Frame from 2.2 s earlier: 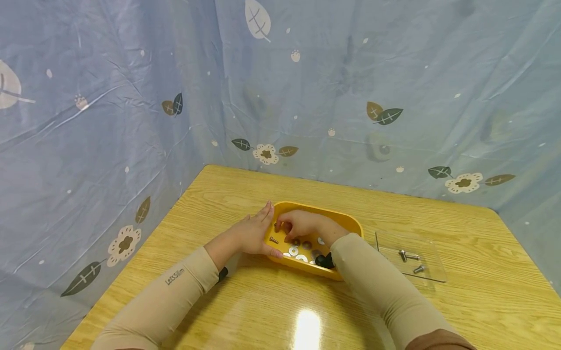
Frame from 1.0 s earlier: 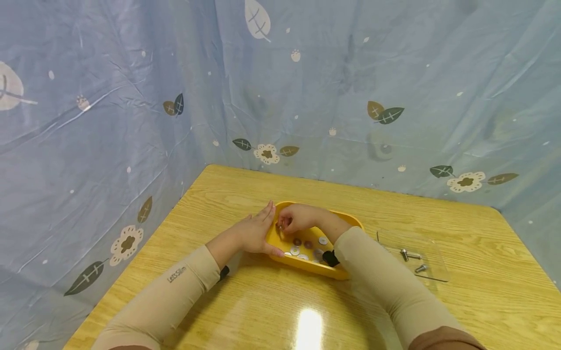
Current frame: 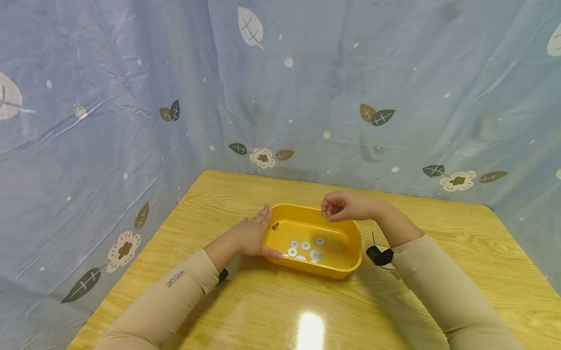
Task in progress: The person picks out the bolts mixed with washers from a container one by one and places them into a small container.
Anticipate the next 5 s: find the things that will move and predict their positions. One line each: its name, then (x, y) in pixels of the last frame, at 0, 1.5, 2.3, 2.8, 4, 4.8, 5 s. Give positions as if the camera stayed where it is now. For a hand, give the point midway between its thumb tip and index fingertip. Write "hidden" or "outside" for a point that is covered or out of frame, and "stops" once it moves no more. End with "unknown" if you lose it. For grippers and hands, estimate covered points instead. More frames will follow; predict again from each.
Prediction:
small silver bolt: (325, 215) (391, 223) (396, 231) (395, 232) hidden hidden hidden
right hand: (327, 219) (396, 225) (402, 233) (401, 234) (394, 221) (342, 200) (324, 200)

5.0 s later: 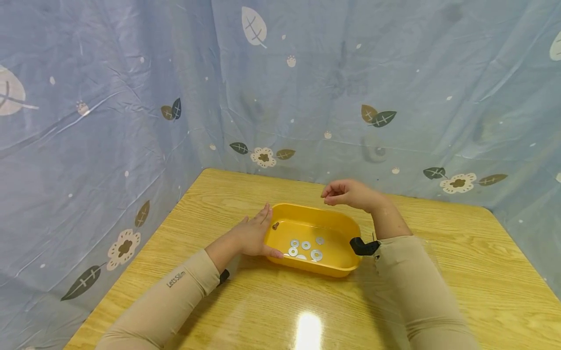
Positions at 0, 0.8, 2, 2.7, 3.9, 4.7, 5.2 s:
short silver bolt: (275, 226) (275, 226) (274, 228) (274, 228) (282, 228) (309, 209) (337, 198)
right hand: (325, 200) (286, 215) (278, 231) (275, 231) (284, 230) (310, 213) (340, 202)

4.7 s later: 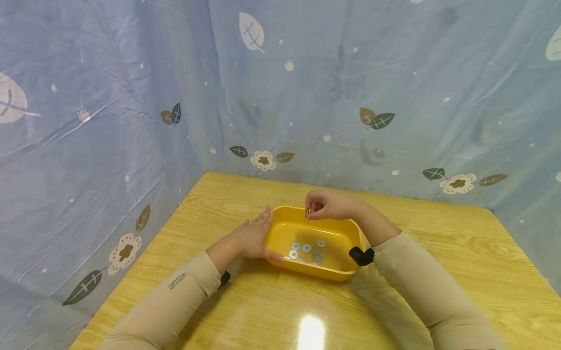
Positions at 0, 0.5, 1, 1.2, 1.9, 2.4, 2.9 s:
short silver bolt: (309, 212) (337, 201) (376, 200) (388, 204) (393, 227) (395, 236) (393, 237)
right hand: (310, 216) (340, 205) (380, 204) (393, 209) (398, 229) (399, 239) (398, 241)

